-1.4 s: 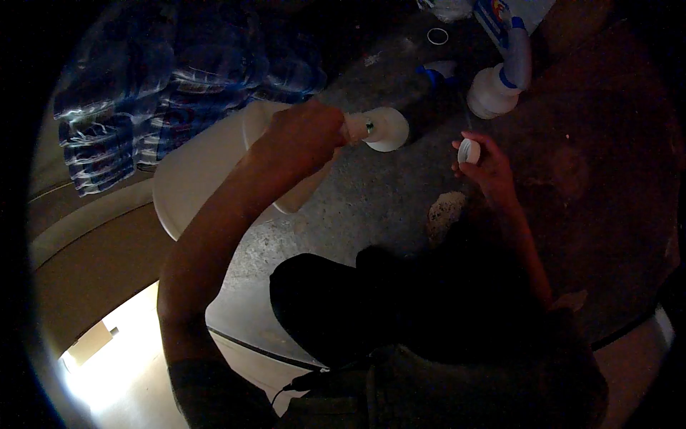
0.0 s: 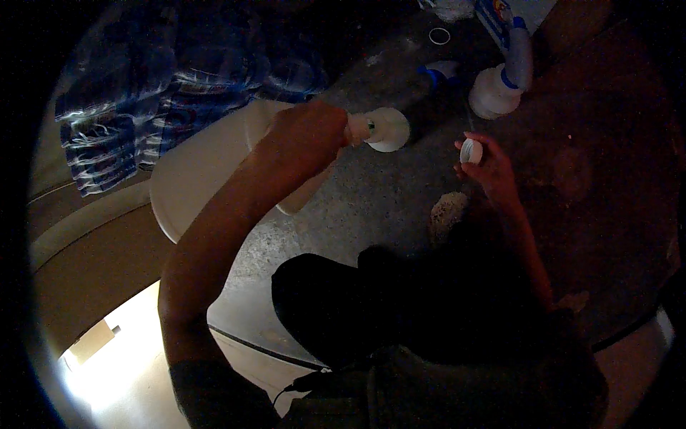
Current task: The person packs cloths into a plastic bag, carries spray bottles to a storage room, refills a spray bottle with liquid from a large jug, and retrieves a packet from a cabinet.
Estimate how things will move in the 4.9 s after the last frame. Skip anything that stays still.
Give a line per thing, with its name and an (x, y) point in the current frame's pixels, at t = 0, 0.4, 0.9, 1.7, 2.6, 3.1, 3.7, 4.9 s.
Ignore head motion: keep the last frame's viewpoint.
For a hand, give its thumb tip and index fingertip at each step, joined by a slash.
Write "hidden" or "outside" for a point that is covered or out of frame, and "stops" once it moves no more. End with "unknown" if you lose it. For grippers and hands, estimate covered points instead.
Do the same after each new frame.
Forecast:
large white plastic jug: (235, 168) (235, 167) (235, 168) (234, 167) (232, 167) (234, 167) (276, 173) (278, 82)
white jug cap: (471, 151) (470, 149) (471, 149) (471, 150) (473, 150) (474, 150) (411, 129) (152, 70)
left hand: (343, 142)/(329, 134) (340, 139)/(330, 135) (337, 138)/(331, 137) (339, 137)/(330, 135) (346, 140)/(331, 131) (348, 137)/(334, 132) (338, 148)/(327, 137) (211, 69)/(205, 44)
right hand: (463, 166)/(466, 135) (462, 165)/(465, 134) (461, 165)/(466, 133) (465, 164)/(466, 132) (463, 166)/(466, 135) (464, 166)/(466, 134) (415, 147)/(413, 109) (151, 69)/(196, 9)

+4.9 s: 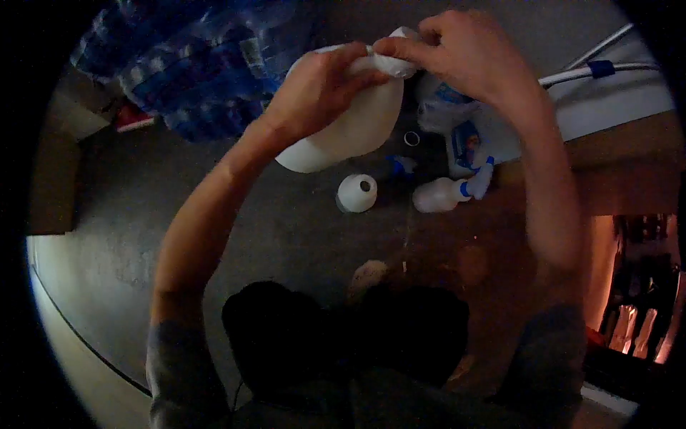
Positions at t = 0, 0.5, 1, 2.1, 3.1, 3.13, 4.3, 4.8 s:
large white plastic jug: (341, 113) (362, 103) (394, 81) (395, 86) stops
white jug cap: (401, 49) (422, 54) (416, 41) stops
white spray bottle: (357, 193) (357, 193) (357, 193) (366, 189) (351, 208) (350, 210) (333, 206) (323, 164)
blue and grey spray head: (402, 165) (402, 165) (404, 168) (452, 126) (366, 174) (366, 179) (367, 153) (326, 129)
left hand: (380, 79)/(374, 54) (404, 75)/(397, 59) (411, 59)/(400, 50) (371, 206)/(370, 174) (375, 217)/(370, 188) (373, 216)/(367, 187) (357, 195)/(348, 177) (339, 161)/(322, 147)
right hand: (396, 45)/(421, 45) (406, 56)/(422, 38) (402, 180)/(408, 174) (436, 139)/(440, 108) (381, 220)/(370, 152) (371, 225)/(361, 157) (340, 184)/(342, 164) (463, 209)/(474, 207)

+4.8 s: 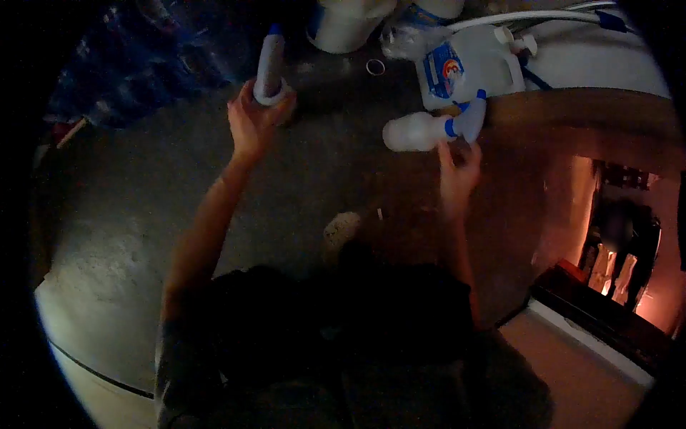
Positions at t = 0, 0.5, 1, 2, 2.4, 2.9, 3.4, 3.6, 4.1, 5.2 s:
white spray bottle: (414, 132) (382, 143) (347, 176) (333, 199) (251, 191) (97, 301) hidden hidden hidden hidden
blue and grey spray head: (469, 119) (491, 117) (408, 72) (564, 58) (352, 89) hidden hidden hidden hidden hidden
left hand: (291, 98)/(269, 85) (291, 178)/(269, 138) (348, 220)/(344, 140) (312, 241)/(342, 189) (259, 218)/(245, 173) unknown
right hand: (447, 143)/(460, 139) (458, 137)/(471, 105) (398, 118)/(408, 67) (533, 72)/(524, 36) (365, 95)/(372, 93) (145, 366)/(157, 363) unknown

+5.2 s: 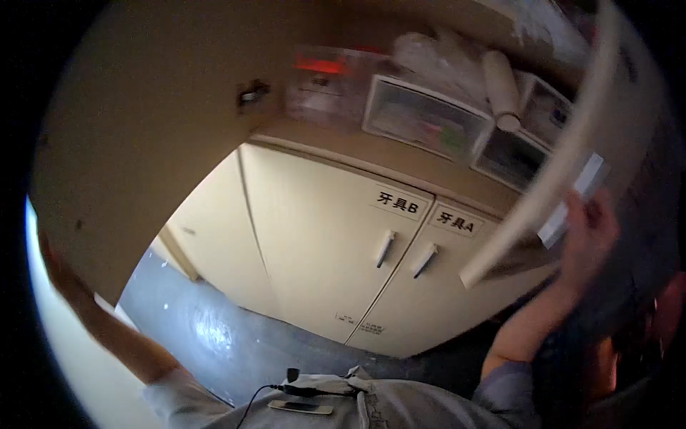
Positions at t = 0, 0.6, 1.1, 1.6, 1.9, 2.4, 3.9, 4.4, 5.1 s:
beige cabinet door: (134, 129) (170, 74) (170, 74) (170, 74) (170, 74) (170, 74) (170, 74) (112, 137) (133, 114)
beige cabinet door with labels: (579, 161) (616, 197) (616, 197) (567, 104) (559, 147) stops
clear plastic box with orange latches: (327, 88) (327, 88) (326, 82) (326, 76) (326, 76) (326, 76) (335, 69) (413, 119) hidden
white packet with red print: hidden hidden hidden (320, 91) (387, 241) (498, 289) (576, 237) (448, 316) (574, 360)
left hand: (49, 257)/(51, 217) (329, 56)/(325, 55) (339, 42)/(334, 40) (321, 56)/(322, 47) (416, 176)/(423, 170) (488, 67)/(482, 65) (375, 6)/outside (187, 108)/(140, 42) (154, 364)/(95, 284)
right hand: (573, 192)/(575, 191) (563, 240)/(564, 238) (596, 259)/(596, 258) (494, 133)/(525, 119) (403, 215)/(399, 189) (466, 337)/(495, 320) (615, 281)/(589, 290) (491, 365)/(485, 347) (589, 390)/(589, 383)

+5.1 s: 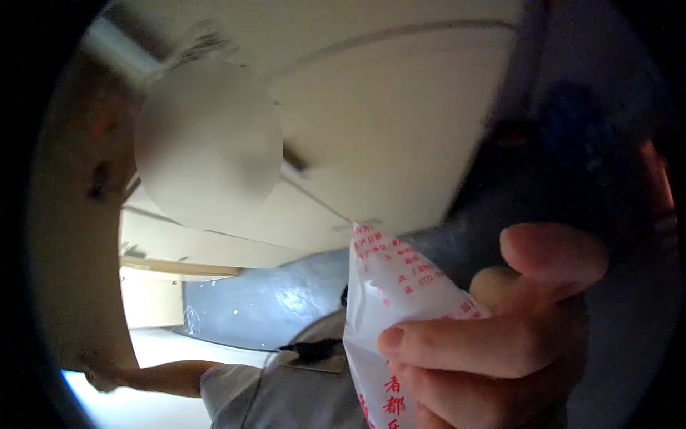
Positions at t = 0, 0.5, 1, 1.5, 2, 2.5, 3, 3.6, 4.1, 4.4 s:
white packet with red print: (402, 322) (657, 269) hidden (653, 168) (626, 162) (603, 161) (603, 159) (606, 160) stops
left hand: (98, 339)/(90, 327) (641, 266)/(645, 244) unknown
right hand: outside (662, 273)/(665, 271) unknown

